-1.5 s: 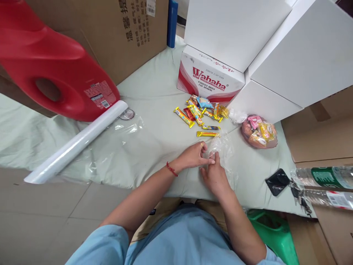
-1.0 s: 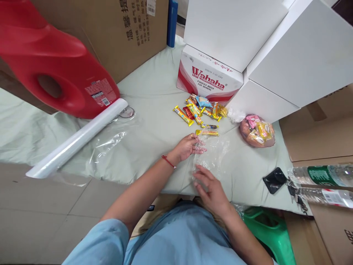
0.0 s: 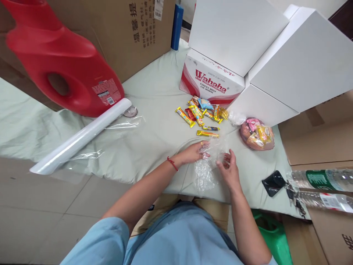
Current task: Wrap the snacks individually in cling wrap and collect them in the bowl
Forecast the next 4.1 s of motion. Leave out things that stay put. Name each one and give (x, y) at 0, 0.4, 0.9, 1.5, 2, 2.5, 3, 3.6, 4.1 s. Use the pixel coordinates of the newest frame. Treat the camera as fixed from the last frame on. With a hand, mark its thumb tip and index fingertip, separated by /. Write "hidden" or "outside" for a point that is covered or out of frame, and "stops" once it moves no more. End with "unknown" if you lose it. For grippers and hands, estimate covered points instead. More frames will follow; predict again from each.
clear cling wrap sheet: (210, 162) (212, 159) (210, 161) (210, 162) (210, 167) (201, 165) (200, 166) (196, 168) (196, 168)
left hand: (208, 159)/(210, 146) (204, 145)/(202, 142) (191, 141)/(188, 139) (188, 156)/(190, 154) (199, 144)/(199, 145) (185, 142)/(183, 136) (183, 153)/(186, 143) stops
right hand: (220, 161)/(228, 151) (232, 165)/(236, 162) (233, 169)/(235, 168) (231, 174)/(231, 171) (247, 175)/(243, 174) (215, 160)/(214, 149) (230, 147)/(227, 144) (215, 103)/(210, 102) (209, 112)/(211, 107)

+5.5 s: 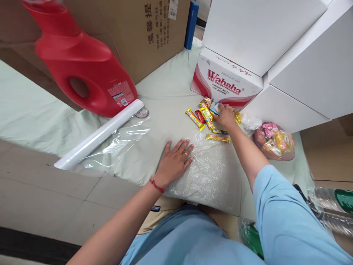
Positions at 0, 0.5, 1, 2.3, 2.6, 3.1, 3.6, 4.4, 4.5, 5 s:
clear cling wrap sheet: (204, 174) (204, 174) (204, 174) (204, 174) (204, 174) (204, 174) (201, 176) (209, 166) stops
light blue snack packet: (216, 108) (216, 108) (219, 108) (210, 164) (208, 162) (207, 162) (211, 165) stops
left hand: (192, 158)/(195, 147) (192, 158)/(195, 147) (192, 158)/(194, 147) (192, 158)/(195, 146) (192, 158)/(194, 146) (190, 156)/(192, 144) (176, 160)/(185, 153) (193, 162)/(191, 157) (196, 167)/(198, 154) (190, 145)/(190, 146)
right hand: (215, 115)/(219, 105) (225, 111)/(223, 109) (223, 114)/(222, 112) (220, 165)/(221, 165) (208, 168)/(206, 153) (207, 170)/(207, 154) (216, 204)/(213, 196) (228, 170)/(223, 171) (227, 171)/(222, 171) (229, 166)/(224, 165)

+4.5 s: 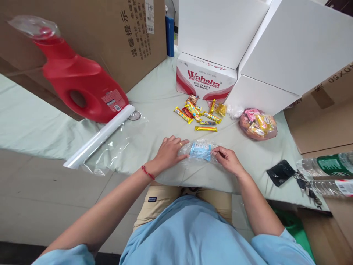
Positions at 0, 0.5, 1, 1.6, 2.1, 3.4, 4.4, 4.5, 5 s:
clear cling wrap sheet: (199, 152) (199, 150) (200, 149) (196, 148) (200, 148) (197, 148) (202, 150) (197, 147) (188, 150)
light blue snack packet: (200, 151) (200, 151) (201, 150) (200, 152) (203, 151) (196, 148) (197, 148) (196, 147) (189, 150)
left hand: (187, 154)/(188, 144) (180, 136)/(180, 138) (193, 157)/(195, 144) (159, 141)/(156, 136) (198, 157)/(203, 151) (190, 144)/(183, 131) (200, 167)/(206, 152) (201, 167)/(207, 155) (196, 174)/(199, 171)
right hand: (214, 153)/(211, 155) (215, 149)/(212, 150) (212, 142)/(210, 144) (218, 142)/(218, 143) (205, 136)/(207, 135) (199, 158)/(191, 154) (212, 150)/(214, 153) (204, 145)/(207, 147) (182, 152)/(193, 143)

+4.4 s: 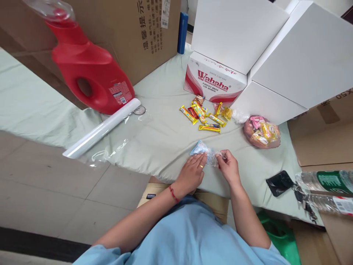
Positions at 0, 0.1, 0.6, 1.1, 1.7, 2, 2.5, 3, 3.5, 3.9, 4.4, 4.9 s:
clear cling wrap sheet: (205, 153) (201, 150) (191, 151) (205, 146) (257, 129) stops
light blue snack packet: (199, 150) (199, 149) (191, 151) (205, 146) (257, 129) stops
clear cling wrap sheet: hidden hidden hidden hidden hidden hidden hidden (237, 118) (211, 163) (205, 159) (215, 160) (203, 165)
left hand: (200, 169)/(208, 155) (201, 169)/(209, 158) (196, 176)/(199, 174) (197, 176)/(200, 174) (196, 175)/(200, 174) (197, 175)/(201, 173) (197, 176)/(201, 174) (197, 176)/(201, 176) (191, 156)/(196, 160) (194, 159)/(187, 158) (193, 162)/(188, 164) (177, 145)/(177, 149)
right hand: (215, 154)/(217, 157) (208, 148)/(209, 150) (184, 152)/(196, 145) (210, 152)/(207, 145) (263, 129)/(259, 125) (258, 127)/(259, 126) (259, 119)/(258, 118) (242, 112)/(241, 114) (226, 163)/(224, 164) (221, 171)/(217, 170) (230, 158)/(229, 161) (228, 160)/(228, 164)

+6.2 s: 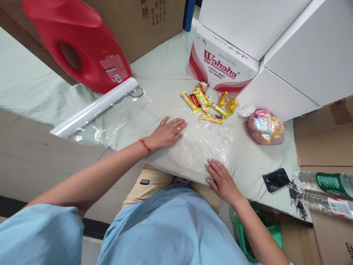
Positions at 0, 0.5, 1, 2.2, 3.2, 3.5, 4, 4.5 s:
clear cling wrap sheet: (202, 147) (208, 150) (201, 148) (191, 152) stops
brown snack packet: (202, 87) (202, 87) (202, 87) (202, 87) (211, 108) (199, 144) (199, 146) (197, 146)
left hand: (183, 133)/(188, 125) (180, 131)/(185, 130) (191, 135)/(197, 127) (185, 139)/(189, 129) stops
right hand: (208, 180)/(204, 165) (201, 171)/(194, 168) (194, 177)/(183, 175) (205, 98)/(203, 99) (216, 111)/(218, 113) (207, 142)/(207, 146) (198, 150)/(195, 140) (201, 105)/(202, 100)

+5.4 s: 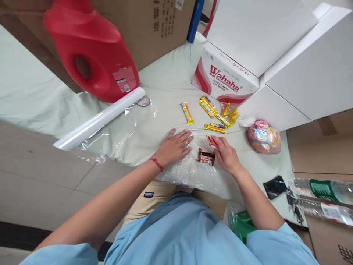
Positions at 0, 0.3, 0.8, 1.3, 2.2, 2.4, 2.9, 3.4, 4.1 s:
clear cling wrap sheet: (194, 163) (194, 163) (194, 163) (194, 163) (199, 147) (198, 146) stops
brown snack packet: (206, 157) (206, 157) (205, 157) (198, 155) hidden hidden hidden hidden hidden
red snack packet: (213, 143) (208, 156) (206, 155) (200, 152) (203, 154) (203, 154) (205, 153) (204, 153) (196, 150)
left hand: (191, 148)/(195, 139) (191, 148)/(194, 138) (190, 148)/(194, 138) (190, 148)/(194, 138) (181, 151)/(179, 148) (175, 142)/(173, 144) (204, 168)/(216, 162) (201, 161)/(209, 155) (192, 159)/(197, 161)
right hand: (213, 149)/(208, 136) (206, 167)/(203, 150) (207, 161)/(204, 149) (198, 160)/(197, 144) (218, 151)/(213, 148) (218, 148)/(215, 144) (207, 137)/(206, 129) (210, 140)/(208, 140) (198, 156)/(190, 148)

